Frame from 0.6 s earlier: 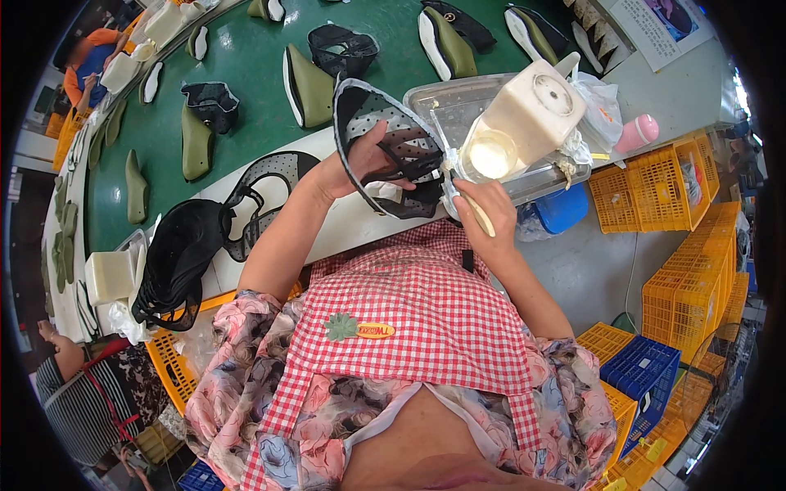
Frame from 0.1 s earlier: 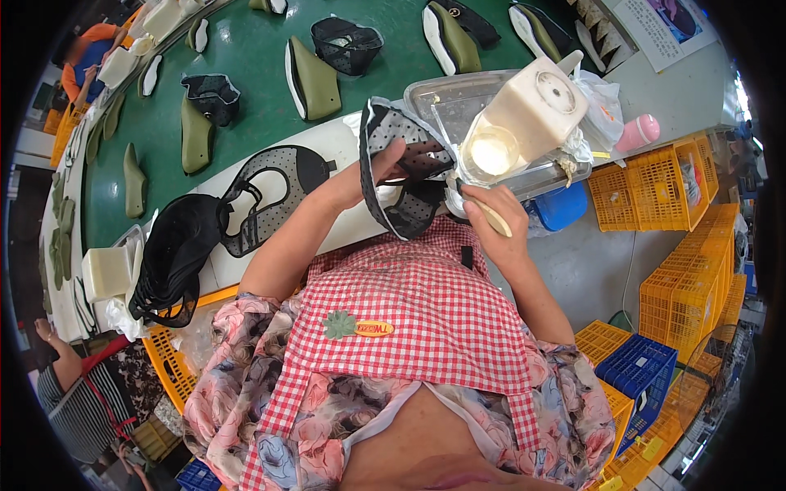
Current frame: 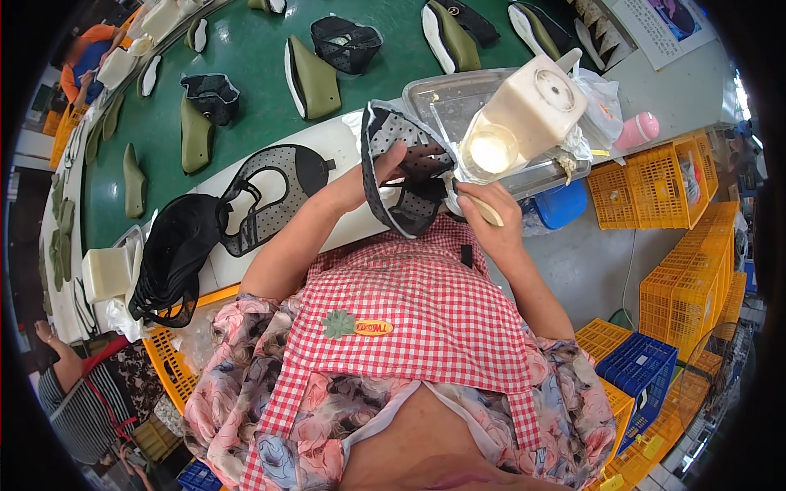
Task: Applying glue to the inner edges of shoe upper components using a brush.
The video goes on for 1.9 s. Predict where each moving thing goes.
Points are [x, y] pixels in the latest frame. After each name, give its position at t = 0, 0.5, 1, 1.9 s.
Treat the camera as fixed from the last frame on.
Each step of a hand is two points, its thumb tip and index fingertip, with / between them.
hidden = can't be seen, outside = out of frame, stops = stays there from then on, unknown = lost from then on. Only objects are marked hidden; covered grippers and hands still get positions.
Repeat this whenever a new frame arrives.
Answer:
black dotted mesh shoe upper: [407, 167] [407, 176] [399, 179] [384, 186]
glue brush with pale wooden handle: [478, 204] [478, 228] [465, 235] [464, 241]
left hand: [399, 136]/[435, 150] [399, 145]/[435, 158] [374, 156]/[424, 156] [369, 167]/[414, 135]
right hand: [463, 201]/[464, 189] [456, 226]/[458, 214] [451, 234]/[447, 223] [449, 246]/[437, 235]

